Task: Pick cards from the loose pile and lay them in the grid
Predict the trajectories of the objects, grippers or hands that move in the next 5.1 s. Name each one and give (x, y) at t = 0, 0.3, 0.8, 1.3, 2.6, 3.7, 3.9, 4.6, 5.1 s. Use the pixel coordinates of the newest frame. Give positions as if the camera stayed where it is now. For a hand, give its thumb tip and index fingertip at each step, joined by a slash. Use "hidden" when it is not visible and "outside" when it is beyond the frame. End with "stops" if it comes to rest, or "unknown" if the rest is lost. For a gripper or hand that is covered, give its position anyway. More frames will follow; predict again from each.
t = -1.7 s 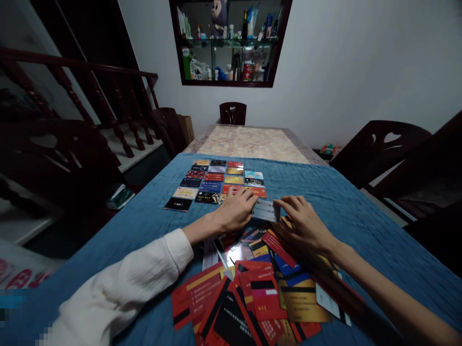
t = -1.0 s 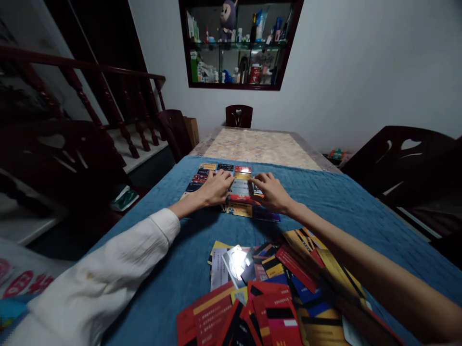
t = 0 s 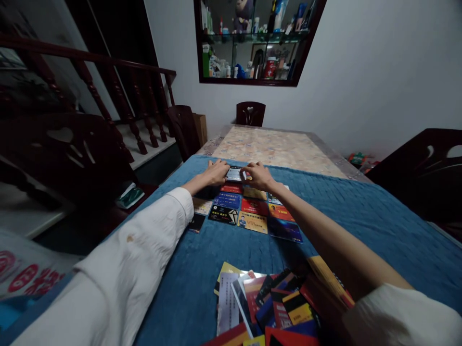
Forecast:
pale silver-blue card: (234, 175) (233, 175) (233, 176) (233, 177) hidden (240, 182) stops
red card with white text: (326, 305) (326, 305) (326, 305) (326, 305) (326, 305) (326, 305) (326, 305) (321, 299) (326, 288)
left hand: (224, 179)/(228, 175) (224, 179)/(227, 177) (224, 180)/(227, 180) (224, 180)/(227, 181) (242, 184)/(241, 188) (309, 287)/(314, 286) (311, 300)/(322, 299) (303, 302)/(306, 300) (312, 287)/(311, 291)
right hand: (245, 181)/(240, 174) (243, 181)/(239, 176) (242, 181)/(240, 179) (242, 182)/(239, 179) (267, 184)/(263, 187) (336, 271)/(332, 269) (338, 301)/(332, 288) (341, 337)/(326, 302) (349, 307)/(331, 298)

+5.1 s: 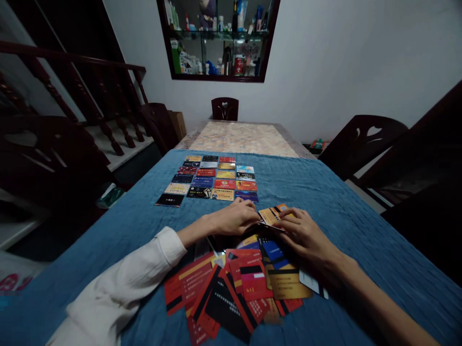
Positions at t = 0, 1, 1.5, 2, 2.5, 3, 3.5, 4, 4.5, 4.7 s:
red card with white text: (269, 227) (266, 216) (265, 213) (255, 213) (246, 212) (245, 211) (243, 211) (244, 210) (236, 198) (228, 192)
left hand: (257, 225)/(258, 229) (249, 218)/(254, 222) (251, 216)/(260, 214) (251, 212)/(253, 209) (236, 212)/(244, 208) (234, 213)/(240, 206) (234, 220)/(240, 204) (233, 217)/(238, 206) (224, 206)/(231, 194) (217, 198)/(222, 188)
right hand: (278, 231)/(270, 230) (279, 220)/(275, 222) (274, 211)/(271, 212) (256, 209)/(253, 208) (254, 214)/(249, 207) (255, 218)/(246, 203) (253, 217)/(249, 202) (255, 217)/(250, 203) (247, 206)/(241, 192) (239, 199)/(234, 186)

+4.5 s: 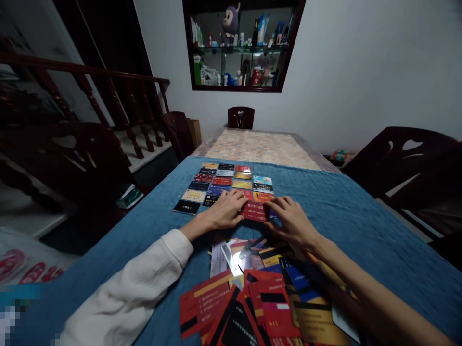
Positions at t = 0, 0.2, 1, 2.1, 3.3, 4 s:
red card with white text: (255, 210) (246, 202) (223, 178) stops
left hand: (242, 217)/(249, 206) (235, 208)/(241, 198) (215, 184)/(218, 178) (215, 184)/(219, 183) stops
right hand: (266, 220)/(261, 204) (257, 211)/(252, 197) (232, 185)/(231, 179) stops

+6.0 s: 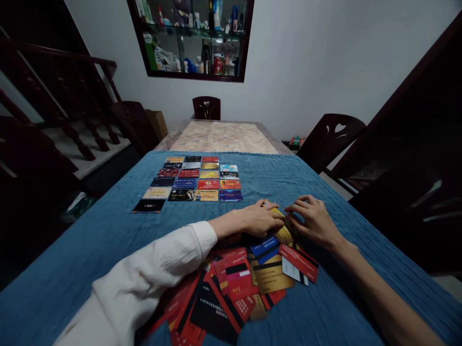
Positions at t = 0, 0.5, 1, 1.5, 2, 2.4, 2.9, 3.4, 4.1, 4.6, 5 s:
gold card: (282, 230) (272, 226) (271, 223) (269, 214) (270, 211) (272, 206) (271, 209) (264, 213) (259, 213) stops
left hand: (266, 229)/(277, 231) (260, 227)/(263, 224) (264, 224)/(259, 226) (252, 212)/(263, 214) (253, 211)/(261, 216) (254, 211)/(264, 213) (260, 208)/(267, 204) (251, 209)/(254, 210) (248, 208)/(252, 206) (247, 207)/(252, 203) (247, 206)/(252, 201)
right hand: (287, 213)/(284, 213) (275, 235)/(272, 224) (277, 228)/(273, 226) (280, 220)/(275, 220) (281, 215)/(280, 218) (285, 206)/(281, 205) (277, 204)/(266, 198) (268, 210)/(261, 207) (264, 215)/(262, 209) (268, 218)/(261, 203) (268, 216)/(262, 202)

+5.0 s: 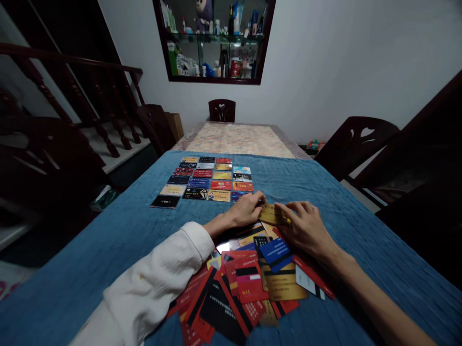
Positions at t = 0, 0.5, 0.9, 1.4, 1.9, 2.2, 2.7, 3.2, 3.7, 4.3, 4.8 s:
gold card: (272, 213) (273, 212) (269, 212) (252, 193) (234, 171) (227, 165) (224, 164) stops
left hand: (259, 208)/(265, 204) (259, 217)/(266, 206) (259, 217)/(264, 206) (241, 201)/(247, 189) (225, 177)/(229, 169) (219, 172)/(223, 165) (217, 170)/(220, 165) (217, 172)/(220, 169) stops
right hand: (281, 221)/(276, 205) (282, 221)/(278, 206) (279, 222)/(276, 206) (262, 203)/(257, 189) (244, 180)/(242, 171) (236, 173)/(235, 168) (232, 171)/(231, 165) (232, 172)/(230, 167) (232, 172)/(229, 170) (232, 172)/(229, 169) (233, 170)/(230, 165)

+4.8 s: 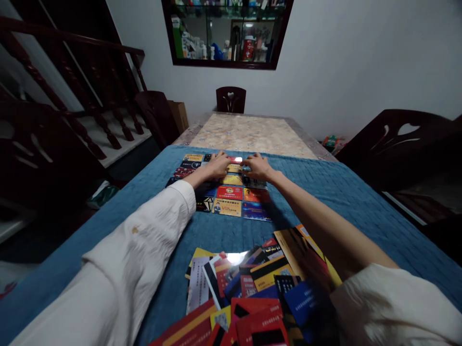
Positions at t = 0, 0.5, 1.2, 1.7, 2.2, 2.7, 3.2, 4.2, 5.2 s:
blue card with black stripe: (307, 306) (307, 306) (307, 306) (307, 306) (291, 283) (286, 275) (282, 268) (269, 237) (269, 232)
left hand: (224, 172)/(229, 170) (232, 186)/(240, 181) (272, 250)/(277, 245) (314, 342)/(312, 309) (287, 304)/(290, 284) (272, 294)/(271, 281) (265, 270)/(267, 275) (250, 236)/(268, 228) (251, 233)/(265, 219)
right hand: (244, 172)/(240, 166) (254, 182)/(251, 182) (280, 224)/(276, 222) (293, 253)/(288, 249) (294, 273)/(286, 263) (297, 291)/(285, 266) (300, 272)/(289, 266) (291, 244)/(279, 232) (282, 242)/(276, 221)

